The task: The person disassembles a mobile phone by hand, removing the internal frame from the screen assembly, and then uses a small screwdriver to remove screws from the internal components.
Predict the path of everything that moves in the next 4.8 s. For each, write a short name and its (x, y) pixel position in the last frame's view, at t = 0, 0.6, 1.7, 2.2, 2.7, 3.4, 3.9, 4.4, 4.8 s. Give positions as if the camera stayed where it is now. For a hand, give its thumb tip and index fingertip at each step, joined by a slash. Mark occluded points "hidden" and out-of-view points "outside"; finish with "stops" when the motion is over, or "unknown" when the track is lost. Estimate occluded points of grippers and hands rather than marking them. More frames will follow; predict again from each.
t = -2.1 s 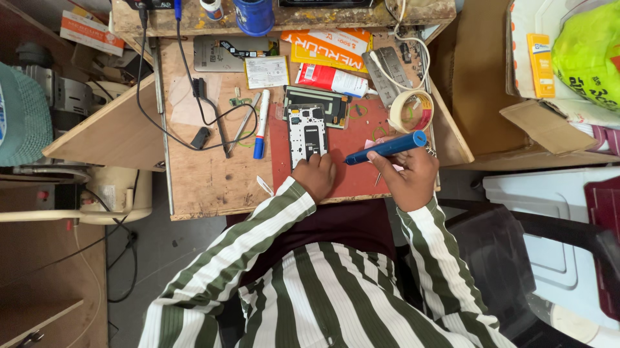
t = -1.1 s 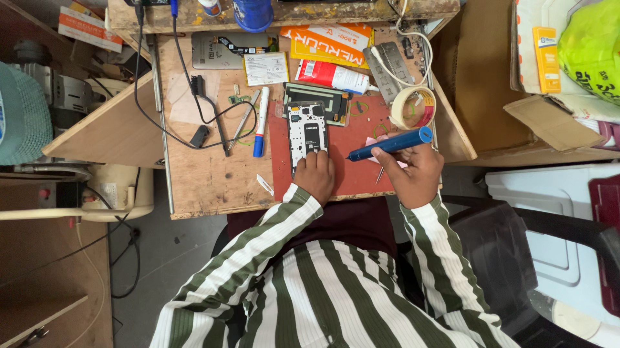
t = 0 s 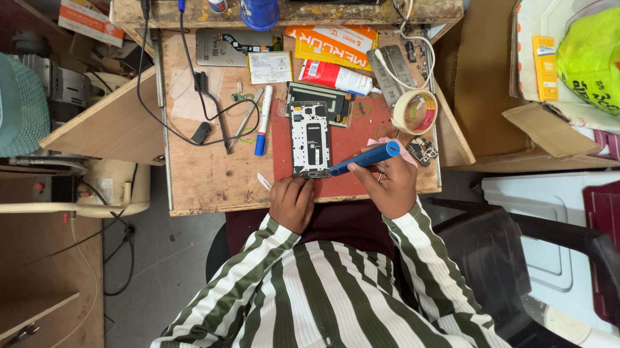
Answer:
blue electric screwdriver: (365, 159) (365, 159) (359, 162) (357, 162) (360, 162) (374, 154) (385, 153) (384, 154) (340, 164)
left hand: (311, 195)/(311, 180) (311, 195)/(310, 180) (311, 194)/(310, 179) (311, 193)/(310, 179) (311, 193)/(310, 179) (315, 181)/(313, 177) (284, 137)/(280, 136) (270, 137)/(269, 132) (295, 180)/(291, 178)
right hand: (354, 165)/(367, 148) (354, 165)/(368, 148) (347, 169)/(359, 154) (346, 168)/(357, 156) (349, 167)/(361, 153) (365, 162)/(374, 145) (373, 158)/(381, 143) (371, 161)/(380, 147) (331, 172)/(340, 157)

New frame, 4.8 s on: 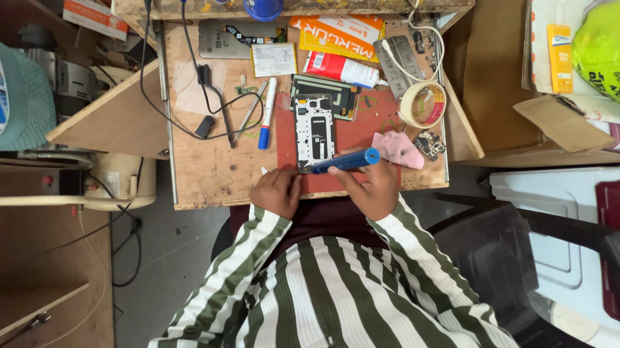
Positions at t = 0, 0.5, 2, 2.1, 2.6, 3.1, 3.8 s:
blue electric screwdriver: (344, 161) (333, 161) (311, 165) (311, 165) (313, 165) stops
right hand: (334, 169)/(343, 154) (323, 168)/(333, 154) (303, 173)/(308, 159) (302, 173)/(307, 159) (303, 174)/(310, 159) stops

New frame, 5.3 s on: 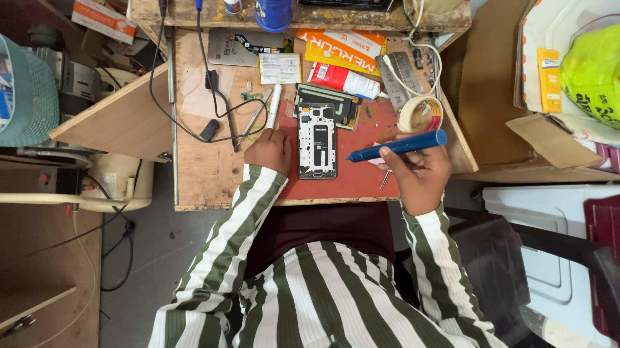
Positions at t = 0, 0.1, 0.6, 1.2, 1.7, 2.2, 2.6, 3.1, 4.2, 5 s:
blue electric screwdriver: (398, 147) (406, 146) (408, 121) (374, 117) (374, 118) (372, 135) (377, 134) stops
opened Samsung phone body: (317, 141) (317, 141) (317, 141) (317, 141) (317, 141) (317, 141) (317, 141) (315, 138) (318, 171) (317, 173)
left hand: (287, 137)/(283, 138) (287, 136)/(283, 136) (283, 160)/(281, 152) (297, 176)/(294, 164) (298, 174)/(295, 170) (295, 175)/(294, 171) (295, 175)/(293, 171) (294, 176)/(293, 169) (289, 158)/(311, 146) (297, 160)/(318, 163)
right hand: (385, 151)/(399, 138) (392, 149)/(404, 139) (400, 112)/(409, 111) (362, 117)/(381, 110) (364, 127)/(379, 106) (362, 140)/(374, 120) (332, 148)/(351, 129) (297, 168)/(334, 137) (313, 160)/(313, 146) (308, 160)/(320, 154)

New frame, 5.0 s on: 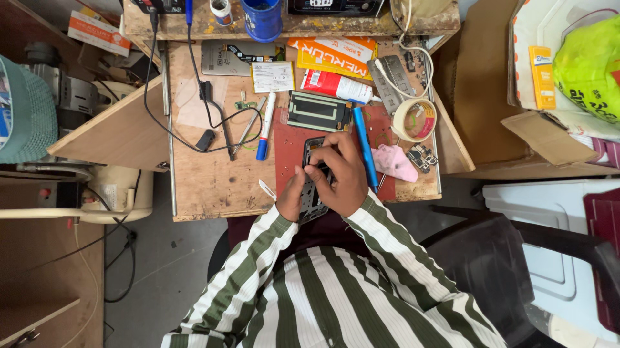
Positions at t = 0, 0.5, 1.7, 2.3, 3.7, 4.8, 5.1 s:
opened Samsung phone body: (315, 180) (317, 179) (321, 186) (317, 179) (308, 168) stops
left hand: (295, 167)/(317, 169) (295, 163)/(322, 166) (286, 163)/(345, 170) (284, 164)/(339, 163) (331, 189)/(325, 152) stops
right hand: (305, 167)/(316, 161) (314, 166)/(324, 167) (356, 142)/(344, 155) (345, 152)/(345, 150) (361, 152)/(365, 147) (359, 168)/(350, 144) (355, 177)/(339, 153)

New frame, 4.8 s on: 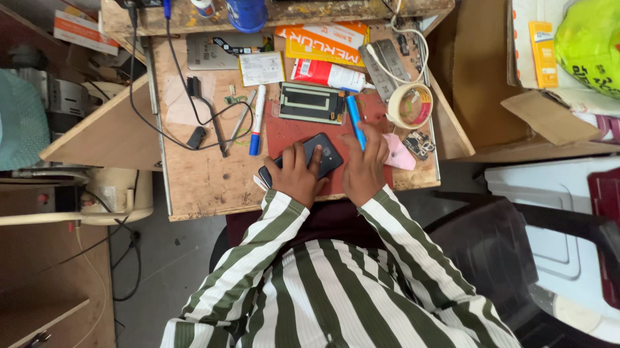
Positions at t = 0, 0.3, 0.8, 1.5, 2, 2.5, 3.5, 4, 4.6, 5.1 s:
opened Samsung phone body: (301, 162) (300, 165) (305, 169) (315, 178) (313, 179) (314, 178) (280, 155) (290, 159) (313, 155) (316, 160)
metal tweezers: hidden hidden hidden hidden hidden (377, 169) (377, 165) (378, 165) (317, 188) (314, 170)
left hand: (324, 183)/(316, 147) (324, 185)/(318, 148) (277, 154)/(322, 155) (286, 163)/(320, 168) (296, 166)/(319, 173) (295, 165)/(314, 175) (247, 146)/(286, 130) (255, 147)/(295, 131) (281, 149)/(324, 141) (285, 155)/(334, 150)
right hand: (353, 161)/(343, 137) (350, 170)/(332, 147) (361, 148)/(358, 130) (320, 166)/(316, 154) (315, 167)/(318, 161) (317, 163)/(317, 157) (372, 174)/(379, 163) (383, 168)/(366, 148) (318, 179)/(313, 193) (318, 173)/(313, 186)

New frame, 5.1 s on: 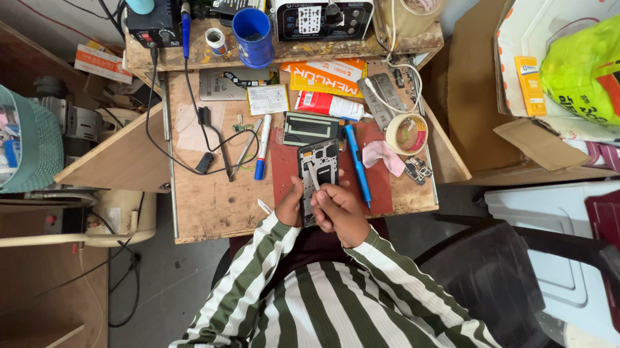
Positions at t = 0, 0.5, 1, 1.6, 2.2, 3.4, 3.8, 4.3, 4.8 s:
opened Samsung phone body: (319, 181) (309, 172) (311, 169) (316, 193) (321, 198) (316, 197) (319, 199) stops
metal tweezers: (317, 189) (312, 194) (314, 190) (360, 161) (346, 143) stops
left hand: (289, 175)/(336, 172) (298, 187)/(309, 155) (302, 181)/(304, 151) (285, 178)/(327, 178) (294, 186)/(330, 169) (305, 186)/(327, 166) (308, 190)/(330, 171) stops
right hand: (320, 193)/(316, 205) (317, 203)/(313, 206) (319, 199)/(316, 207) (357, 167)/(349, 164) (342, 147)/(345, 132) (333, 147)/(333, 157) (337, 146)/(336, 158) stops

